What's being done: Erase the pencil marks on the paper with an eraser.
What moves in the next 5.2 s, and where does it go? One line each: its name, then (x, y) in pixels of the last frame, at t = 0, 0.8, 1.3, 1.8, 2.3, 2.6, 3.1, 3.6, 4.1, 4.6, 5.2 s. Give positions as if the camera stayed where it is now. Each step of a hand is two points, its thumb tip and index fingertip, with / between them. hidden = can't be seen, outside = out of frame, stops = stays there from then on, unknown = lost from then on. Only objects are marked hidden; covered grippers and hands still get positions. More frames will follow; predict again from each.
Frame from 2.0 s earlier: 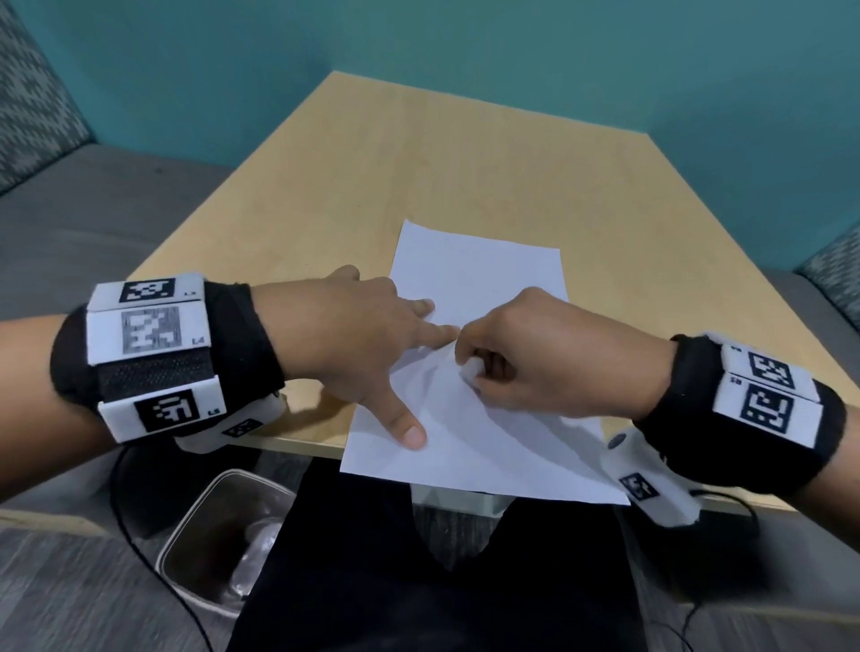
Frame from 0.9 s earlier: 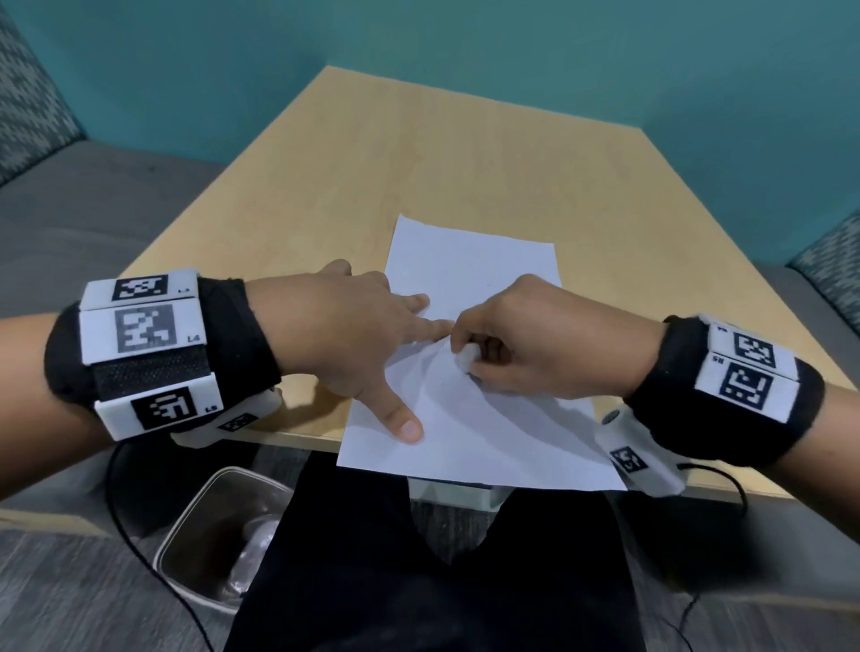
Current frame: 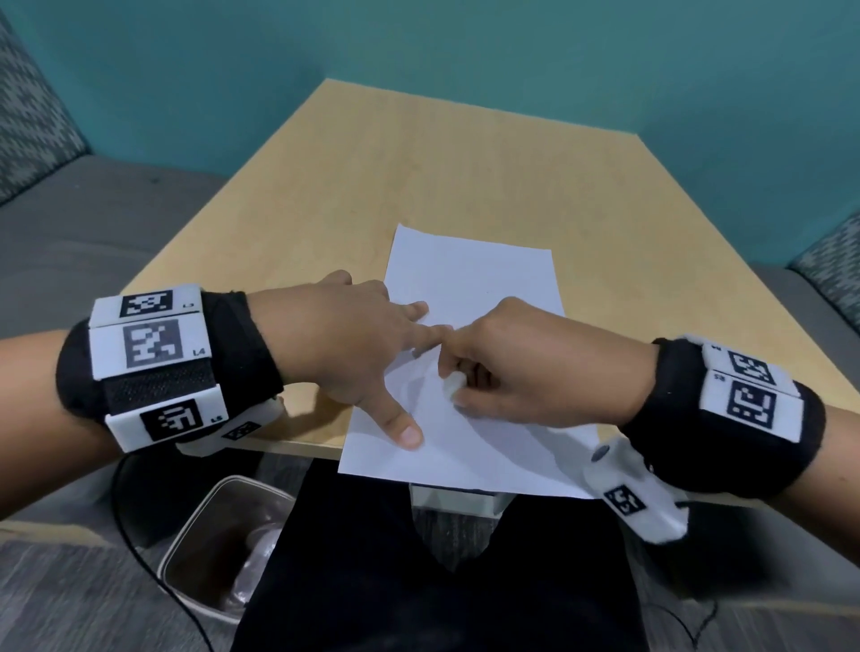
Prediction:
small white eraser: (454, 384) (556, 383) (488, 384) (485, 357) (498, 355) (504, 355) (506, 376) (502, 392) (495, 371) (575, 377) (537, 358)
left hand: (428, 443)/(451, 329) (458, 433)/(478, 320) (456, 435)/(475, 315) (455, 434)/(472, 319) (455, 433)/(474, 315) (457, 433)/(474, 314) (455, 434)/(476, 313) (455, 438)/(482, 320) (456, 437)/(481, 321) (454, 436)/(469, 314) (467, 428)/(488, 310)
right hand: (455, 388)/(445, 377) (547, 395)/(546, 382) (492, 388)/(486, 377) (486, 363)/(478, 351) (499, 364)/(495, 355) (504, 364)/(504, 357) (505, 381)/(505, 375) (503, 392)/(500, 389) (495, 374)/(498, 375) (576, 383)/(567, 367) (541, 362)/(528, 349)

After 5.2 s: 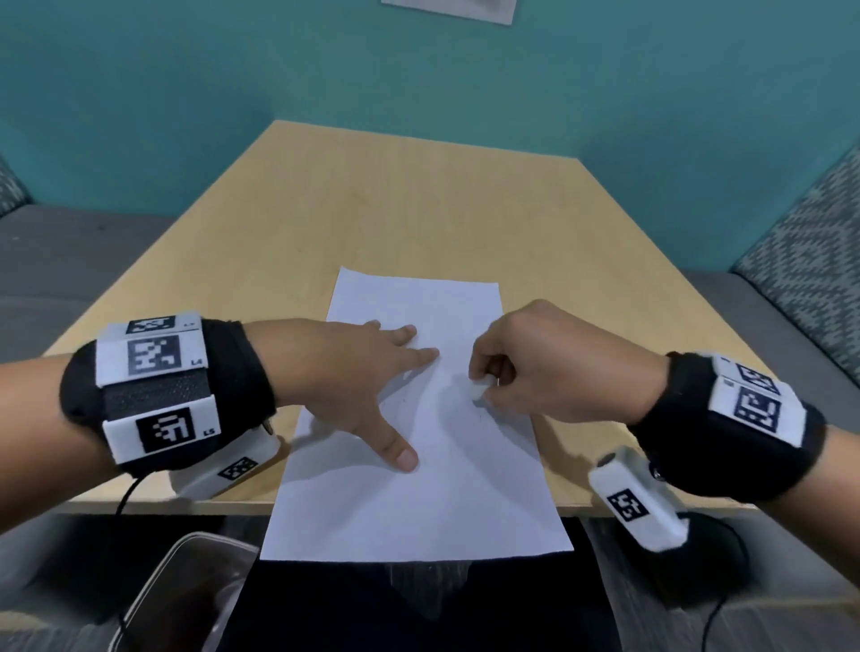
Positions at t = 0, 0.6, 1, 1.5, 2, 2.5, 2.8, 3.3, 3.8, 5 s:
small white eraser: (482, 387) (456, 388) (458, 379) (463, 414) (451, 417) (516, 341) (520, 403) (476, 440) (437, 447) (441, 458)
left hand: (414, 467)/(434, 342) (412, 473)/(430, 343) (413, 471)/(430, 342) (415, 471)/(429, 342) (413, 469)/(429, 342) (411, 470)/(428, 339) (425, 437)/(430, 346) (406, 485)/(424, 370) stops
right hand: (485, 391)/(473, 379) (458, 390)/(448, 379) (464, 385)/(450, 377) (466, 416)/(458, 406) (454, 421)/(452, 414) (517, 342)/(514, 329) (527, 407)/(513, 391) (482, 447)/(473, 431) (441, 451)/(430, 440) (444, 453)/(444, 459)

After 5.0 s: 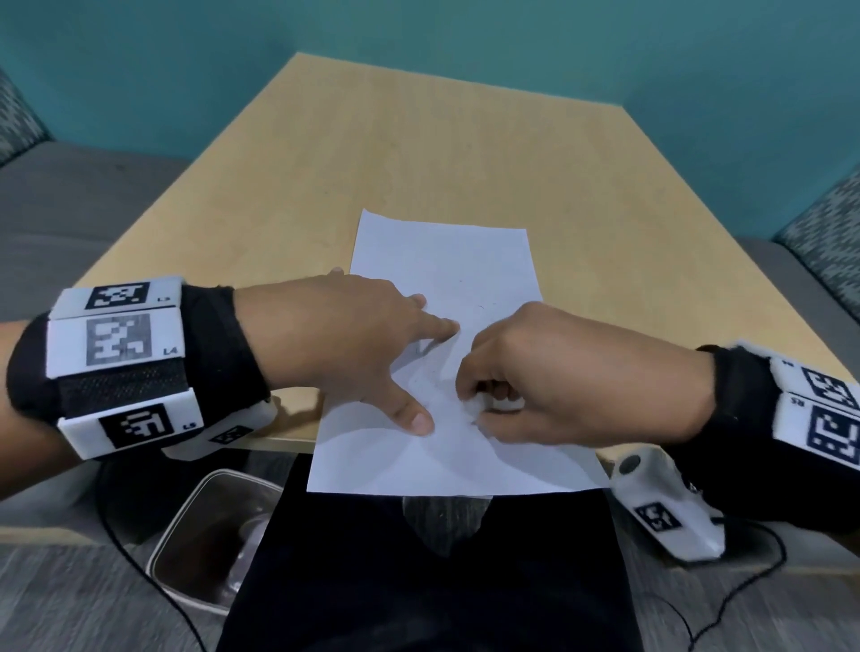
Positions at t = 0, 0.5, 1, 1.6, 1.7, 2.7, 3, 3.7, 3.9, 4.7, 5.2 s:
small white eraser: (476, 407) (463, 380) (500, 423) (482, 406) (484, 414) (497, 369) (485, 377) (532, 376) (510, 375) (507, 412) (506, 389)
left hand: (437, 431)/(456, 321) (437, 428)/(450, 314) (451, 446)/(465, 330) (451, 452)/(463, 342) (452, 451)/(464, 332) (451, 449)/(477, 329) (450, 449)/(476, 327) (468, 447)/(490, 328) stops
right hand: (479, 403)/(478, 408) (464, 390)/(456, 379) (502, 431)/(495, 418) (484, 411)/(474, 403) (487, 424)/(476, 414) (501, 384)/(494, 377) (490, 386)/(496, 383) (534, 380)/(528, 373) (509, 383)/(504, 370) (515, 416)/(506, 414) (510, 393)/(499, 391)

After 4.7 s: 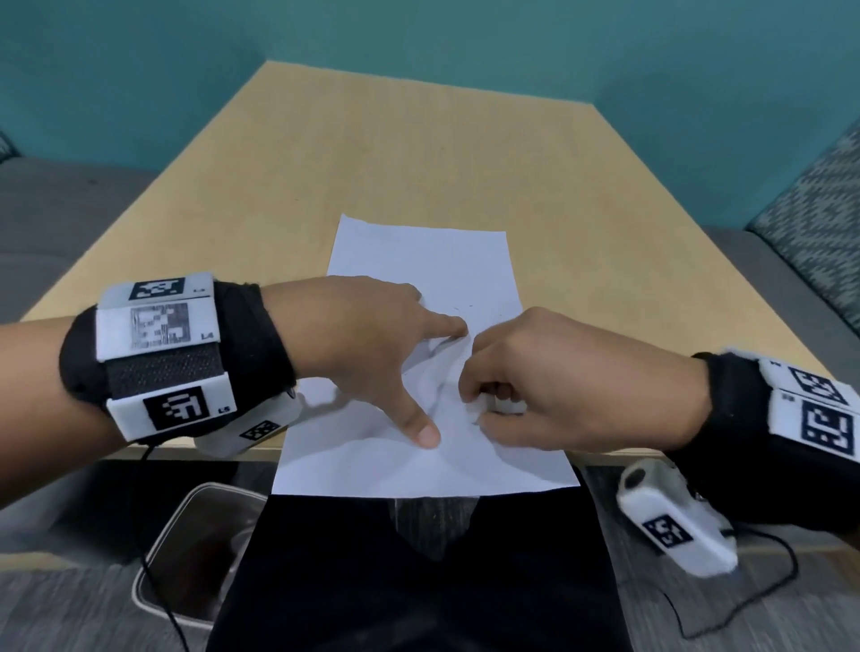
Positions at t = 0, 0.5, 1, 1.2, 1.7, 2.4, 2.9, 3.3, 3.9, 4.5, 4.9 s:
small white eraser: (477, 409) (475, 387) (469, 367) (471, 385) (514, 359) (499, 381) (499, 359) (523, 387) (507, 377) (500, 395) (501, 387)
left hand: (445, 445)/(466, 332) (443, 444)/(466, 329) (444, 446)/(468, 332) (444, 445)/(464, 331) (457, 421)/(483, 297) (456, 431)/(476, 307) (453, 430)/(478, 308) (461, 422)/(480, 303) (446, 446)/(476, 340) stops
right hand: (484, 413)/(476, 412) (479, 391)/(469, 389) (475, 372)/(485, 372) (471, 390)/(462, 382) (523, 366)/(507, 352) (503, 388)/(489, 376) (498, 363)/(492, 355) (527, 391)/(525, 389) (507, 380)/(497, 372) (505, 404)/(499, 404) (509, 394)/(512, 396)

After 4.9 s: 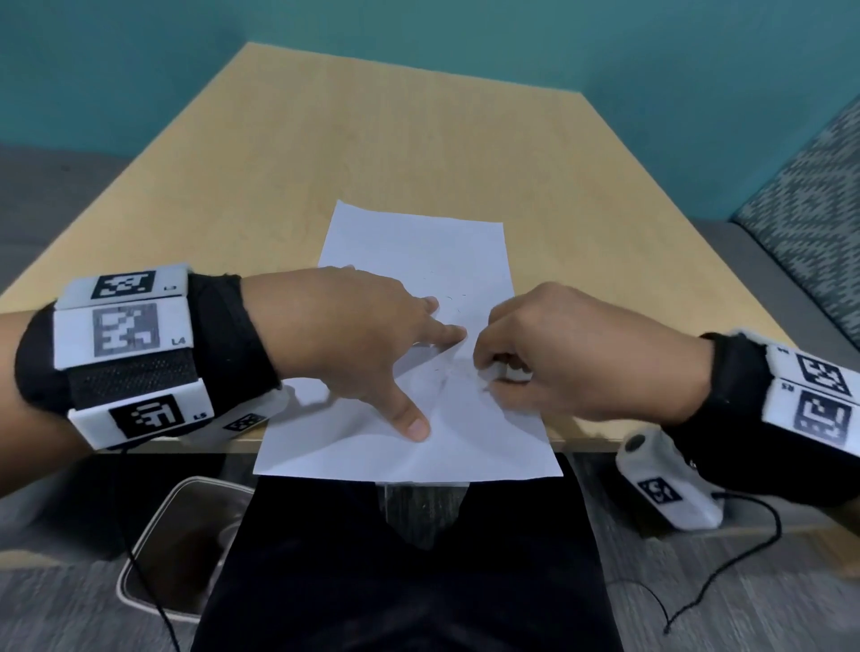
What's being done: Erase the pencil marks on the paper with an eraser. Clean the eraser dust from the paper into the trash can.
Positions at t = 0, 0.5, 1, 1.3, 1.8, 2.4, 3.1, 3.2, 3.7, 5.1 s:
white sheet of paper: (415, 336) (415, 336) (415, 336) (415, 336) (415, 336) (415, 336) (415, 336) (413, 342) (428, 345) (210, 635)
small white eraser: (489, 375) (482, 405) (479, 401) (473, 382) (483, 349) (590, 312) (581, 342) stops
left hand: (432, 436)/(463, 330) (432, 435)/(463, 327) (431, 436)/(463, 326) (426, 440)/(460, 327) (432, 434)/(447, 265) (335, 226)/(377, 168) (361, 222)/(367, 200) (377, 222)/(378, 198) (391, 245)/(379, 195) outside
right hand: (497, 382)/(499, 384) (486, 413)/(487, 412) (489, 403)/(491, 406) (479, 384)/(487, 388) (486, 358)/(489, 364) (592, 309)/(580, 307) (549, 418)/(514, 366) (503, 507)/(470, 433) (527, 469)/(500, 460) (432, 581)/(422, 485)

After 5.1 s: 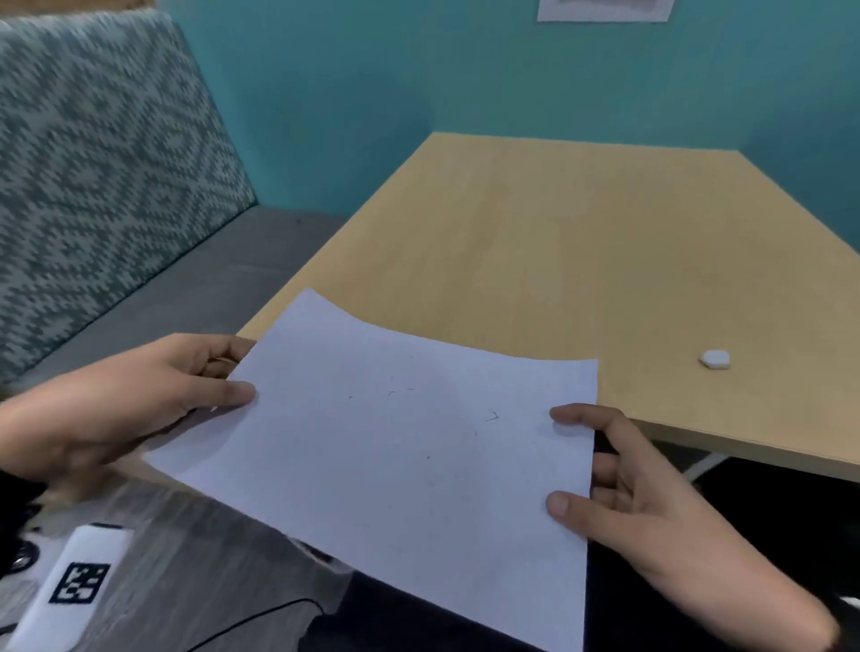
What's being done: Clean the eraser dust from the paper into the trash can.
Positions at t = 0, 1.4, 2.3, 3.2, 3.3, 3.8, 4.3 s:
white sheet of paper: (410, 464) (385, 458) (386, 467) (374, 469) (385, 470) (369, 461) (376, 478)
left hand: (254, 395)/(269, 386) (317, 496)/(309, 485) (348, 486)/(333, 496) (369, 463)/(363, 445) (340, 465)/(346, 483) (344, 455)/(313, 435) (328, 478)/(309, 484)
right hand: (557, 502)/(556, 422) (434, 441)/(419, 435) (424, 433)/(405, 429) (402, 433)/(387, 435) (406, 433)/(393, 435) (423, 434)/(403, 439) (411, 435)/(398, 431)

